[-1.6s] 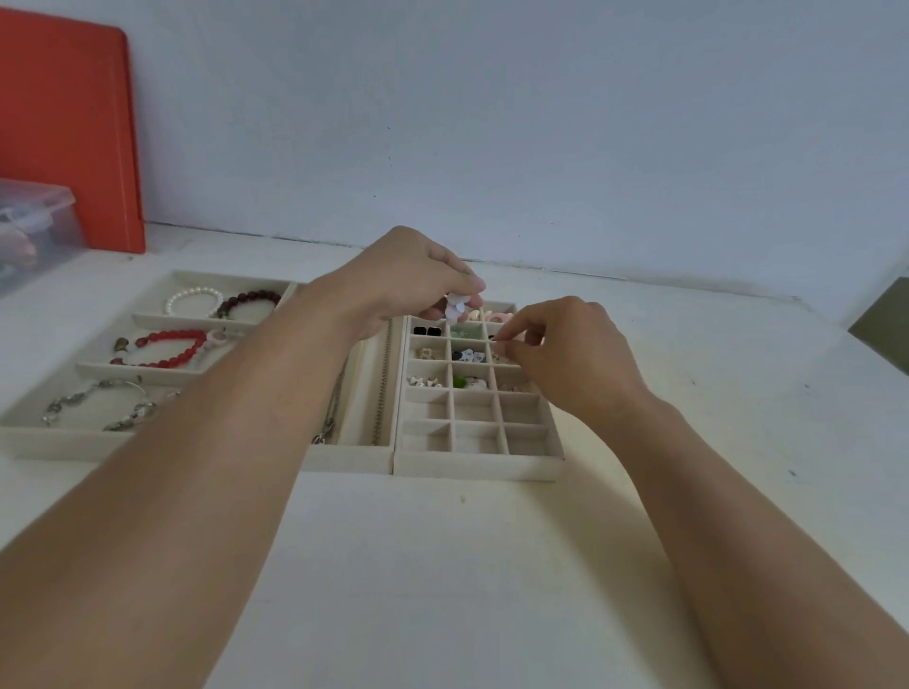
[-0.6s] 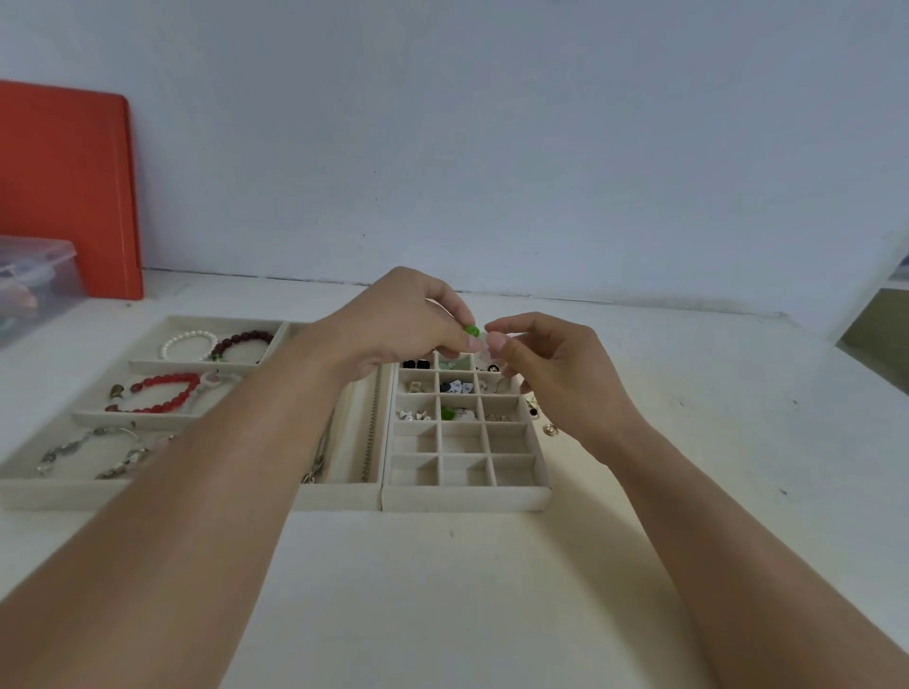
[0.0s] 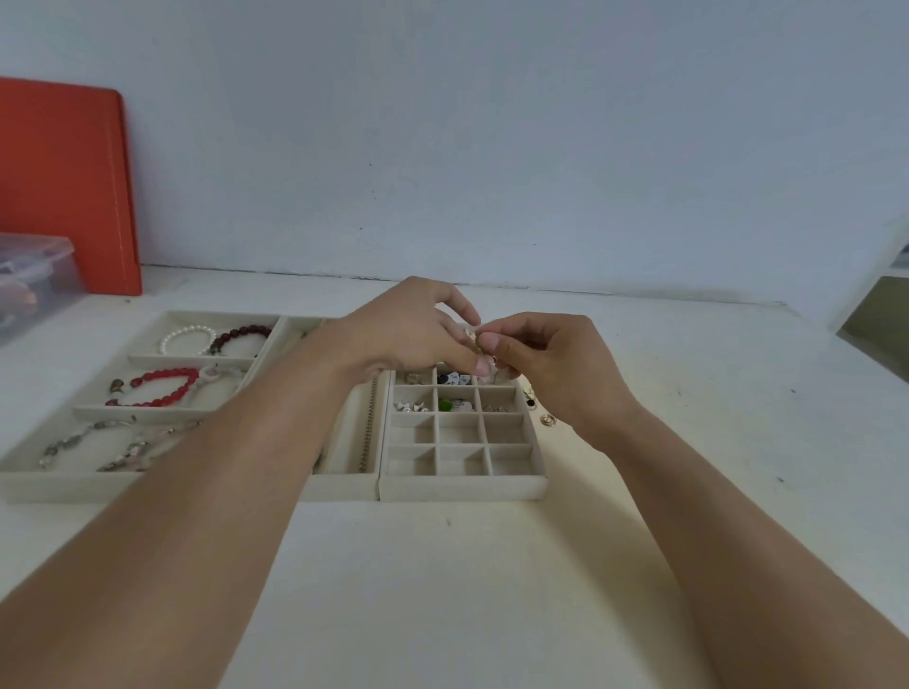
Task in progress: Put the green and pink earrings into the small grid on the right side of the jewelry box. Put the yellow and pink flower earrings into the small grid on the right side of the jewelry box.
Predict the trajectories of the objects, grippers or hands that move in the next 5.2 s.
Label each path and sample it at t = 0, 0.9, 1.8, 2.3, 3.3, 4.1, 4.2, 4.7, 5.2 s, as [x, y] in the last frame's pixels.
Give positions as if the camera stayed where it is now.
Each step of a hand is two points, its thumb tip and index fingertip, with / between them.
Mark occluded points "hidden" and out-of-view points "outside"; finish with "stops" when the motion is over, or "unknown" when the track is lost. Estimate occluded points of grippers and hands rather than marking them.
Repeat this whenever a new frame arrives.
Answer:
green and pink earring: [476, 345] [459, 395] [456, 404] [451, 405] [463, 405] stops
yellow bead flower earring: hidden hidden hidden hidden hidden [602, 385] [602, 385] [585, 376] [565, 364]
left hand: [490, 376]/[481, 330] [462, 404]/[463, 395] [448, 400]/[456, 393] [455, 393]/[458, 391] [456, 355]/[457, 359] [511, 356]/[514, 355] [532, 347]/[533, 345] [543, 340]/[542, 338] [542, 344]/[544, 332]
right hand: [486, 337]/[478, 340] [466, 390]/[467, 382] [463, 399]/[459, 397] [459, 398]/[470, 403] [581, 339]/[553, 337] [641, 372]/[640, 378] [607, 363]/[625, 382] [568, 381]/[581, 378] [566, 372]/[568, 358]

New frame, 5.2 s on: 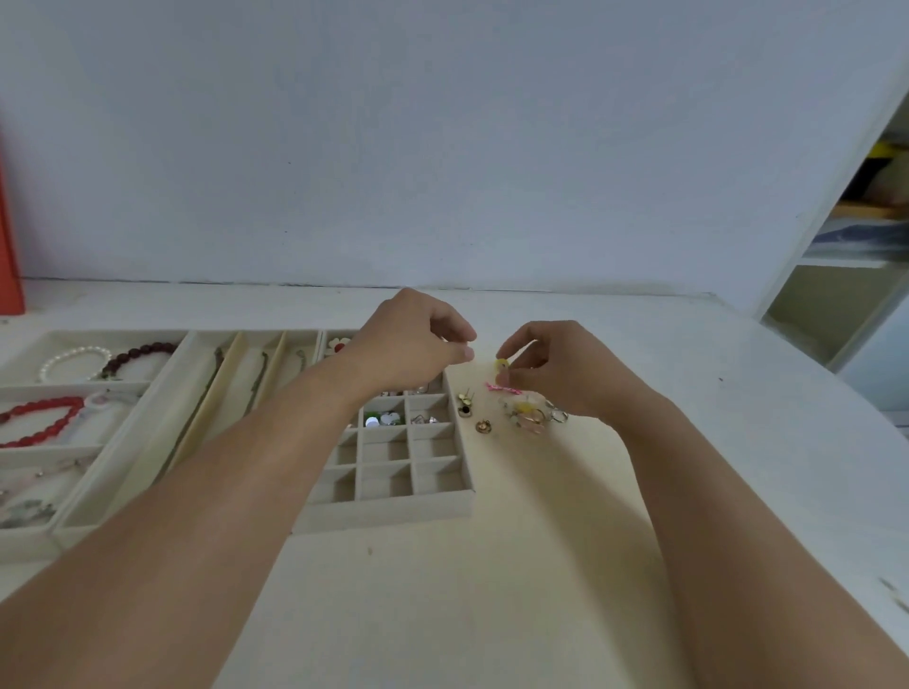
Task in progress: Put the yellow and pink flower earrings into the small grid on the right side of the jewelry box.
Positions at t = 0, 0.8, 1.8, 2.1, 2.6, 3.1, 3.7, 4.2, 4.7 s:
yellow bead flower earring: [498, 368] hidden [463, 332] [428, 298] [372, 358] [300, 334] [297, 352] [328, 400] [357, 401]
yellow bead flower earring: [523, 409] [523, 409] hidden hidden [430, 366] [323, 433] [333, 455] stops
left hand: [473, 348]/[474, 336] [471, 356]/[473, 348] [463, 331]/[460, 330] [423, 292]/[423, 282] [356, 343]/[396, 346] [308, 339]/[319, 321] [305, 354]/[309, 328] [346, 407]/[328, 400] [346, 435]/[328, 424]
right hand: [499, 376]/[501, 361] [519, 412]/[510, 389] [493, 402]/[483, 383] [491, 384]/[490, 388] [439, 358]/[425, 334] [331, 425]/[339, 425] [342, 400]/[331, 403] [344, 394]/[338, 392] [365, 401]/[357, 389]

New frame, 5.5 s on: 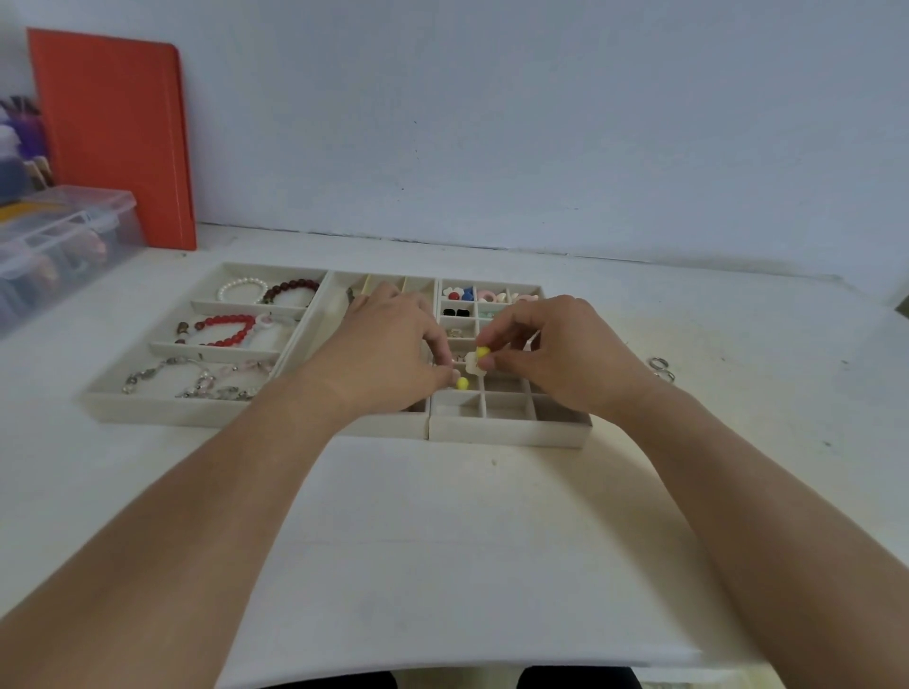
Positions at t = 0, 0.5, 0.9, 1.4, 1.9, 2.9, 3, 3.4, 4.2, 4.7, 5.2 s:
yellow bead flower earring: [477, 358] [475, 354] [483, 347] [487, 343] [460, 369] [450, 376] stops
yellow bead flower earring: [460, 382] [458, 381] [460, 383] [453, 358] [446, 333] [472, 320] [472, 319] [476, 339] [468, 368] [463, 374] [471, 377]
left hand: [466, 369]/[453, 370] [461, 366]/[464, 368] [449, 360]/[466, 364] [472, 372]/[474, 375] [447, 323]/[445, 328] [463, 307]/[466, 307] [464, 304]/[467, 304] [461, 322]/[452, 320] [459, 370]/[453, 364] [458, 373]/[461, 364] [451, 326]/[457, 328]
right hand: [482, 360]/[480, 348] [480, 355]/[473, 341] [488, 347]/[478, 330] [492, 345]/[483, 330] [463, 371]/[459, 360] [476, 336]/[480, 300] [477, 337]/[480, 307] [479, 341]/[469, 319] [468, 371]/[464, 360] [473, 364]/[452, 365] [502, 329]/[492, 331]

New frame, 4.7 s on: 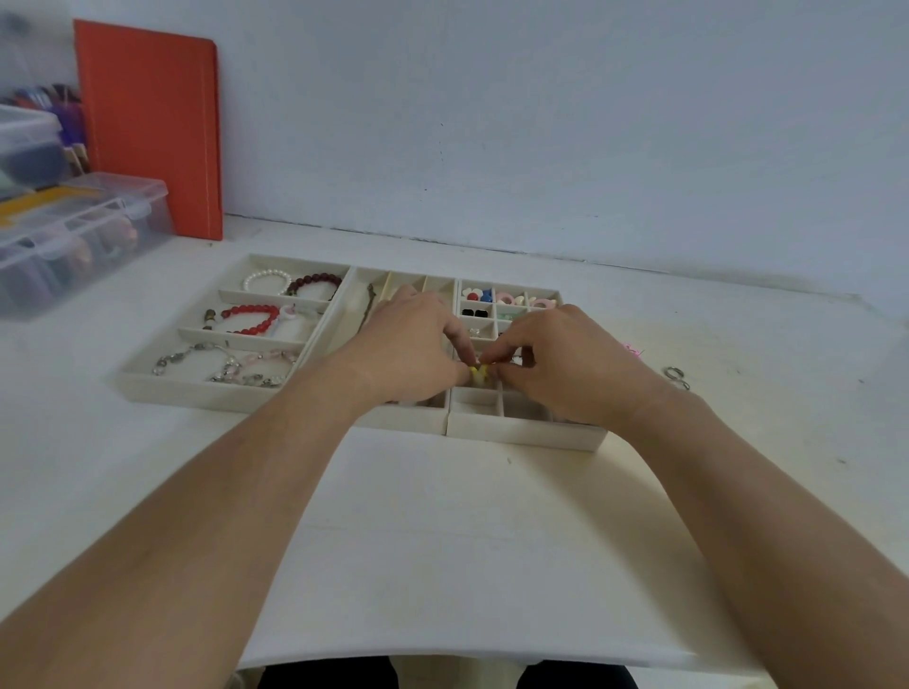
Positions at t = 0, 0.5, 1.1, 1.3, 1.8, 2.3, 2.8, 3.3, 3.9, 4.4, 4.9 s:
pink flower earring: [632, 351] [632, 351] [632, 351] [630, 345] [623, 331] [612, 302] [601, 298] [604, 294] [591, 304] [587, 290] [559, 323]
left hand: [477, 372]/[481, 363] [473, 325]/[478, 328] [596, 302]/[599, 303] [598, 312]/[600, 312] [591, 309]/[594, 308] [605, 286]/[600, 293] [603, 282]/[593, 291] [597, 289]/[589, 294] [594, 303]/[581, 311] [583, 288]/[574, 303] [573, 280]/[560, 301]
right hand: [492, 364]/[471, 364] [522, 331]/[512, 332] [645, 333]/[628, 325] [625, 343]/[622, 336] [620, 331]/[627, 337] [618, 297]/[616, 301] [591, 320]/[588, 309] [601, 314]/[589, 315] [603, 298]/[596, 304] [605, 291]/[603, 285] [569, 318]/[572, 327]

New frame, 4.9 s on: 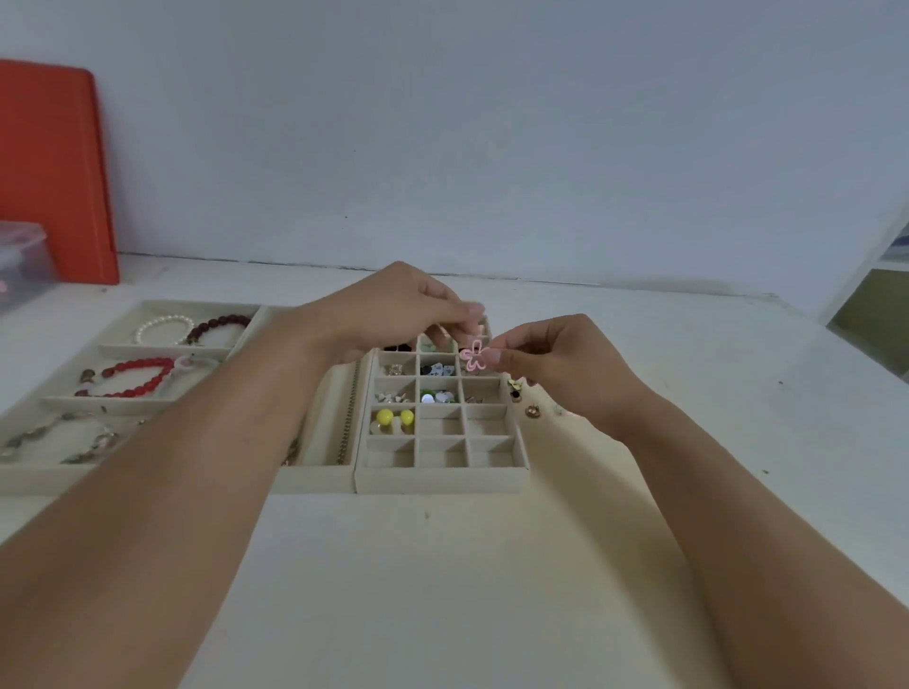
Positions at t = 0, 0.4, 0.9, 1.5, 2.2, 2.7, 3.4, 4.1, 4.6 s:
pink flower earring: [473, 357] [424, 420] [430, 422] [437, 426] stops
pink flower earring: hidden hidden hidden hidden hidden [550, 376] [526, 348] [503, 325] [490, 322]
left hand: [484, 311]/[474, 333] [471, 301]/[463, 318] [469, 306]/[462, 319] [468, 310]/[462, 319] [473, 313]/[466, 322] [479, 327]/[471, 334] [499, 332]/[496, 323] [490, 321]/[485, 322] [483, 320]/[476, 323]
right hand: [483, 351]/[487, 359] [423, 412]/[435, 416] [438, 413]/[455, 433] [452, 401]/[451, 411] [490, 358]/[494, 372] [554, 367]/[558, 369] [525, 327]/[527, 319] [500, 338]/[499, 331] [496, 335]/[491, 328]

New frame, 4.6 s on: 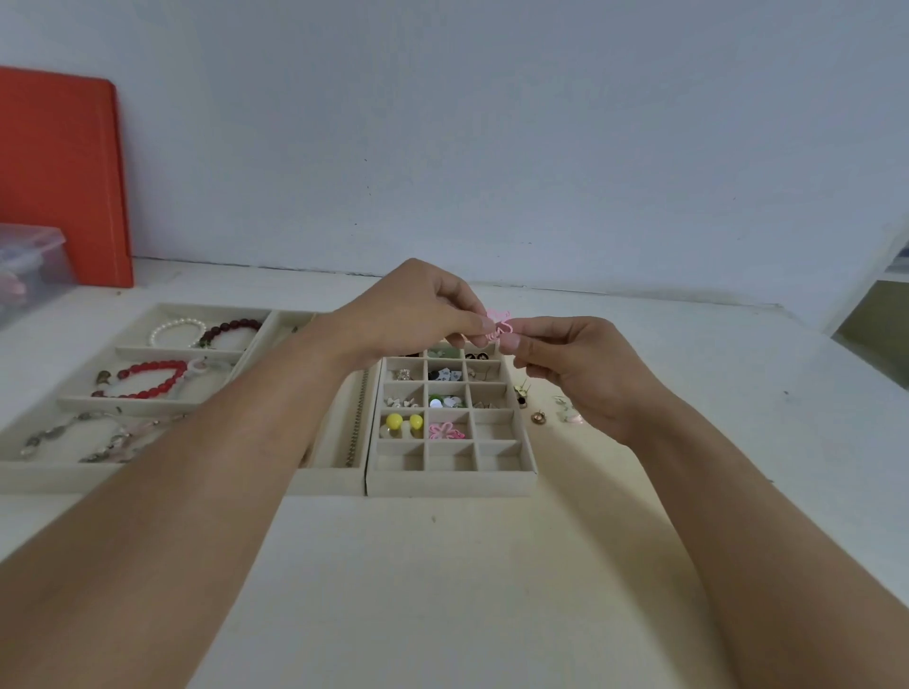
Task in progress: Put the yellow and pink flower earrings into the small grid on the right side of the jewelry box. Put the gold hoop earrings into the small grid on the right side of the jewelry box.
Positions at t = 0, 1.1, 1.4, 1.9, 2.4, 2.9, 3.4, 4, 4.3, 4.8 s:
pink flower earring: [498, 328] [441, 425] [440, 429] [452, 431] stops
gold hoop earring: hidden hidden hidden hidden [597, 415] [597, 415] [596, 416] [547, 377] [537, 368] [503, 389]
left hand: [491, 327]/[484, 329] [473, 315]/[464, 322] [472, 318]/[465, 324] [470, 320]/[464, 325] [497, 348]/[491, 347] [500, 350]/[494, 349] [503, 355]/[502, 352] [545, 374]/[536, 374] [531, 372]/[530, 372] [503, 382]/[495, 387]
right hand: [504, 341]/[499, 334] [445, 418]/[454, 427] [439, 418]/[455, 429] [450, 403]/[464, 414] [620, 376]/[589, 373] [601, 418]/[600, 411] [597, 420]/[597, 406] [553, 382]/[555, 377] [568, 385]/[566, 377] [592, 410]/[580, 405]

